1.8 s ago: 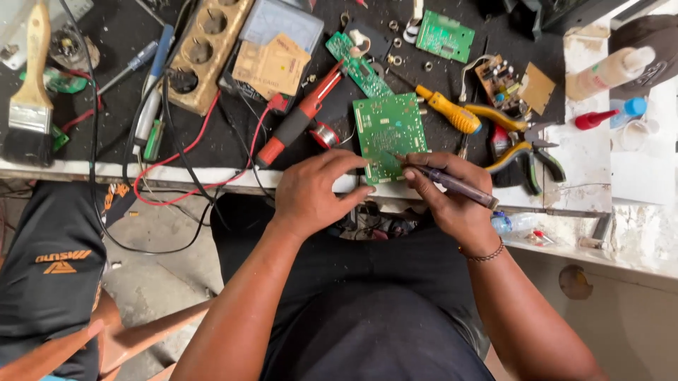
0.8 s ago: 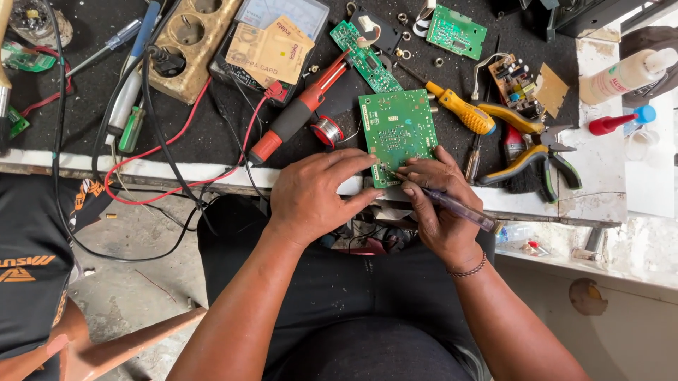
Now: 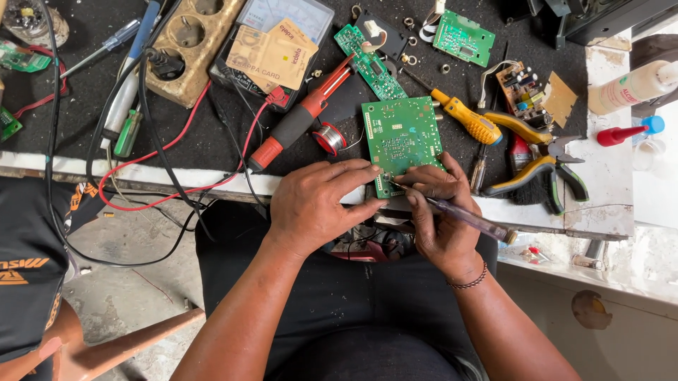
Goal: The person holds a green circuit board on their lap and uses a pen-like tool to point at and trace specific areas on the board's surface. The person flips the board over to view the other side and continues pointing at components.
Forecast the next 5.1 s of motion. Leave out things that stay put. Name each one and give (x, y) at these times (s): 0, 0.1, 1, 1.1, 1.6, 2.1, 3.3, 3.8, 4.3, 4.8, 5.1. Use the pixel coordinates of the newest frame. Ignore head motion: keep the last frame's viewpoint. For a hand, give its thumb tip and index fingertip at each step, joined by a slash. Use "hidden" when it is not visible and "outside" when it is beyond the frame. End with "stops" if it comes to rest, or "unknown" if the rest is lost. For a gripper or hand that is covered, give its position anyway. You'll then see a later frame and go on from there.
translucent purple pen-like screwdriver: (456, 213) (456, 214) (453, 216) (451, 216) (452, 215) (453, 215) (445, 229) (445, 227) stops
right hand: (412, 191)/(416, 193) (412, 192)/(418, 193) (409, 195)/(416, 194) (408, 195)/(416, 194) (409, 194)/(415, 194) (408, 192)/(415, 193) (398, 199)/(403, 192) (397, 195)/(400, 189) stops

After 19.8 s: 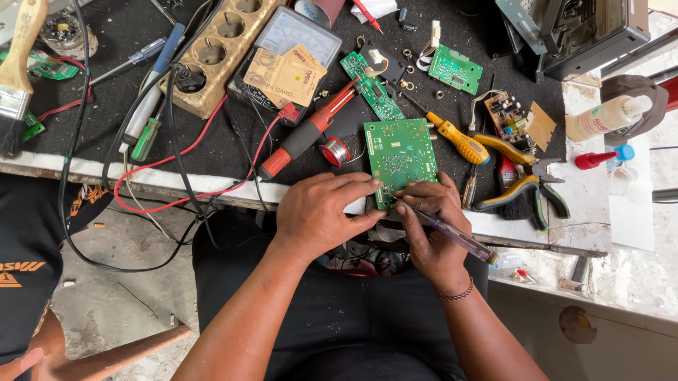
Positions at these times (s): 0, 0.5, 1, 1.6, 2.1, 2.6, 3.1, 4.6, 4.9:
translucent purple pen-like screwdriver: (445, 230) (460, 227) (462, 223) (442, 220) (440, 222) (443, 221) (443, 222) (443, 222) (443, 213)
left hand: (382, 208)/(382, 183) (380, 209)/(383, 181) (378, 201)/(380, 173) (363, 197)/(374, 170) (364, 195)/(374, 166) (372, 193)/(368, 171) (370, 192)/(371, 169) stops
right hand: (403, 202)/(404, 202) (407, 204)/(414, 202) (429, 193)/(438, 180) (410, 194)/(419, 172) (410, 196)/(418, 173) (414, 197)/(421, 175) (414, 197)/(420, 176) (417, 195)/(422, 174) (416, 187)/(417, 166)

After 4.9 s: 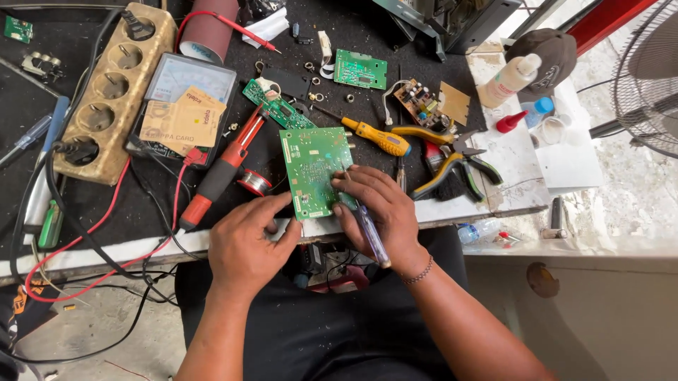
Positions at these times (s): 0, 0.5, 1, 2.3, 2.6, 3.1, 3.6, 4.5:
translucent purple pen-like screwdriver: (367, 225) (372, 229) (382, 216) (369, 235) (367, 236) (373, 230) stops
left hand: (295, 215)/(290, 197) (294, 215)/(290, 196) (292, 218)/(286, 199) (314, 235)/(294, 211) stops
right hand: (334, 206)/(331, 184) (339, 205)/(336, 187) (338, 203)/(335, 184) (325, 224)/(326, 215) (322, 225)/(323, 216) (326, 219)/(327, 218) (330, 216)/(330, 216) (331, 215)/(328, 217)

